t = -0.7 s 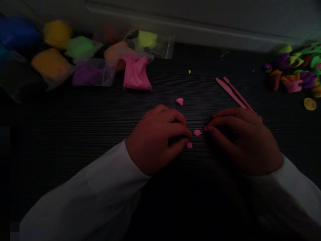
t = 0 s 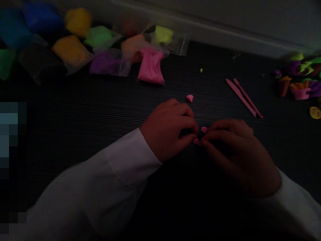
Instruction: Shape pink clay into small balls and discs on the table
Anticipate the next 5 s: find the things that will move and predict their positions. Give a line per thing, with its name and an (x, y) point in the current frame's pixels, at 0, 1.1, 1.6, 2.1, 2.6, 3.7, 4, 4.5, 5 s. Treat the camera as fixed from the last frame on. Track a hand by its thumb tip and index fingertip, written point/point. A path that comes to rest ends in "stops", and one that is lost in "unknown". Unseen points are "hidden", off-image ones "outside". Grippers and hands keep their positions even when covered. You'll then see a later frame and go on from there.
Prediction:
small pink clay disc: (196, 141) (202, 142) (202, 139) (203, 137) (204, 135) (215, 141) (217, 139) (217, 135) (217, 134)
small pink clay disc: hidden (208, 141) (210, 139) (215, 131) (219, 128) stops
left hand: (196, 136)/(197, 135) (202, 144)/(203, 135) (204, 140)/(203, 139) (205, 137)/(203, 139) (203, 136)/(205, 136) (212, 139)/(214, 140) (216, 142)/(215, 135) (216, 137)/(213, 132) (215, 136)/(213, 136)
right hand: (207, 145)/(203, 141) (214, 145)/(211, 139) (217, 143)/(214, 137) (222, 134)/(219, 129) (225, 131)/(223, 126) (220, 145)/(212, 140) (223, 143)/(216, 137) (222, 145)/(216, 135) (223, 146)/(219, 133)

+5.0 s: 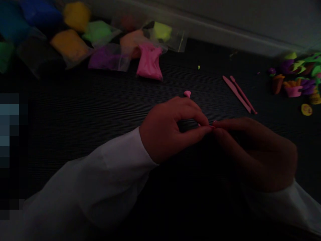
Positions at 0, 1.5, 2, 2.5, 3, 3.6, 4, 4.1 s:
small pink clay disc: (212, 127) (211, 129) (210, 129) (198, 128) (190, 139) (191, 134) stops
left hand: (209, 128)/(208, 129) (208, 131)/(210, 130) (208, 130)/(209, 131) (198, 129)/(196, 128) (193, 139)/(187, 137) (190, 134)/(187, 132) stops
right hand: (217, 138)/(214, 126) (216, 136)/(214, 128) (217, 137)/(214, 129) (233, 120)/(232, 114) (217, 131)/(212, 123) (201, 144)/(194, 134) (197, 147)/(189, 134) (197, 147)/(189, 134)

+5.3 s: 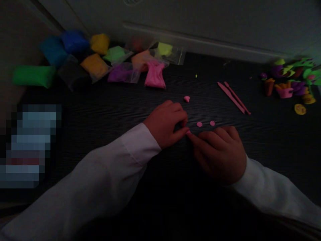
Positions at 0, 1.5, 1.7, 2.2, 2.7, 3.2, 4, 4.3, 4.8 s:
right hand: (196, 148)/(189, 135) (197, 148)/(190, 135) (196, 147)/(188, 134) (197, 146)/(190, 134) (197, 147)/(190, 135) (198, 147)/(191, 135) (200, 144)/(193, 131) (201, 144)/(194, 132) (210, 138)/(204, 127)

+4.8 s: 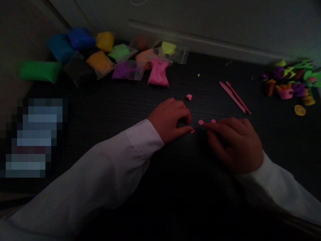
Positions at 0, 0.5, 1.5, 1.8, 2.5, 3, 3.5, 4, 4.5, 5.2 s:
small pink clay disc: (213, 120) (214, 122) (199, 132) (196, 132) stops
right hand: (211, 135)/(205, 125) (218, 124)/(215, 119) (205, 133)/(204, 129) (201, 132)/(200, 130) (200, 131)/(198, 127) (202, 136)/(199, 130) (198, 135)/(197, 129) (202, 137)/(198, 128) (201, 141)/(194, 131) (206, 135)/(202, 128)

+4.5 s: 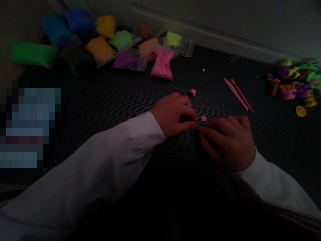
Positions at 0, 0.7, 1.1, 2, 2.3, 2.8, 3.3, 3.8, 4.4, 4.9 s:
small pink clay disc: (204, 118) (204, 118) (204, 118) (210, 119) (211, 120) (202, 128) stops
left hand: (196, 123)/(195, 121) (197, 124)/(197, 120) (197, 126)/(196, 123) (195, 125)/(200, 126) stops
right hand: (203, 137)/(197, 127) (209, 131)/(204, 125) (213, 123)/(209, 116) (215, 121)/(214, 119) (216, 123)/(213, 120) (208, 130)/(204, 127) (208, 130)/(205, 127) (208, 131)/(205, 128) (206, 130)/(204, 127) (206, 129)/(203, 126)

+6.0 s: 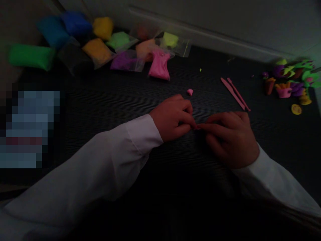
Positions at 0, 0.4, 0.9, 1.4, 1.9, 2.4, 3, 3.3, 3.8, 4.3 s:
small pink clay disc: hidden hidden hidden hidden hidden hidden (231, 122) (229, 122) (222, 121) (211, 122)
left hand: (192, 125)/(196, 129) (192, 125)/(195, 128) (193, 127)/(199, 128) (193, 127)/(198, 128) (192, 127)/(198, 128) (192, 116)/(198, 117) (185, 102)/(188, 100) (186, 102)/(187, 101) (187, 103)/(188, 102) (187, 104)/(188, 103)
right hand: (208, 134)/(199, 127) (205, 135)/(198, 129) (209, 135)/(201, 130) (210, 135)/(202, 130) (210, 135)/(202, 127) (223, 126)/(216, 118) (246, 116)/(240, 113) (233, 125)/(227, 121) (225, 124)/(221, 121) (215, 127)/(214, 124)

